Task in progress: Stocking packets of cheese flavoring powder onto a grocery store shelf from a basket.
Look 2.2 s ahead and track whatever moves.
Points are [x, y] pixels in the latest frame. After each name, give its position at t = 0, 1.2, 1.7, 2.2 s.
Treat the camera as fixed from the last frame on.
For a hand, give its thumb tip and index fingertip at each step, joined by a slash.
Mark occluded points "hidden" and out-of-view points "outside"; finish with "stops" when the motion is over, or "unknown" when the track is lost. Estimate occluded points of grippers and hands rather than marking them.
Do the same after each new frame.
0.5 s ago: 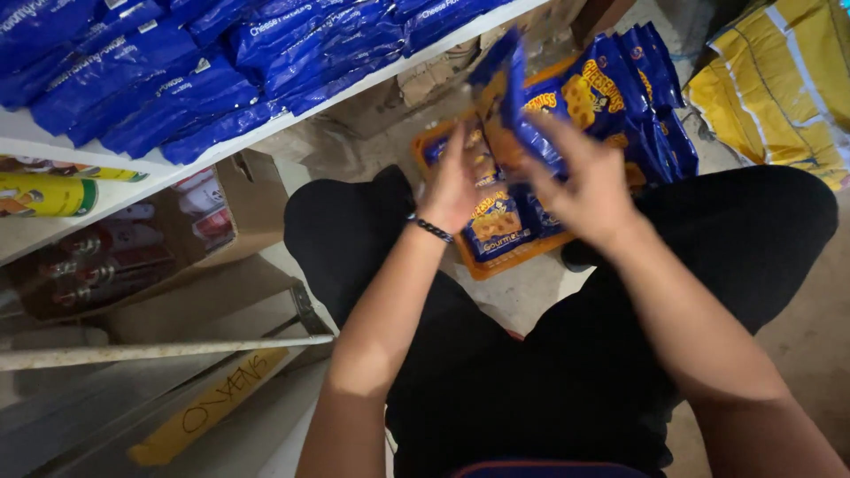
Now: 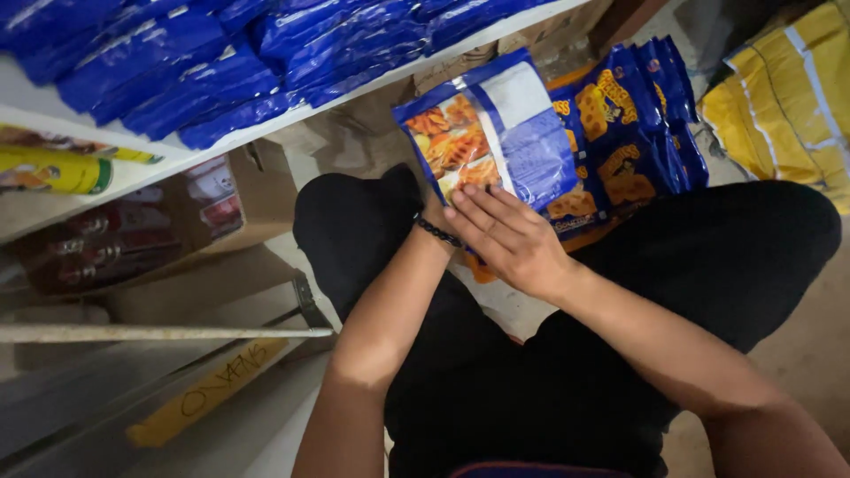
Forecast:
blue cheese powder packet: [486, 139] [495, 150] [475, 145] [526, 93]
right hand: [476, 235]/[452, 209] [560, 141]/[576, 87] [489, 237]/[456, 178] [591, 121]/[607, 90]

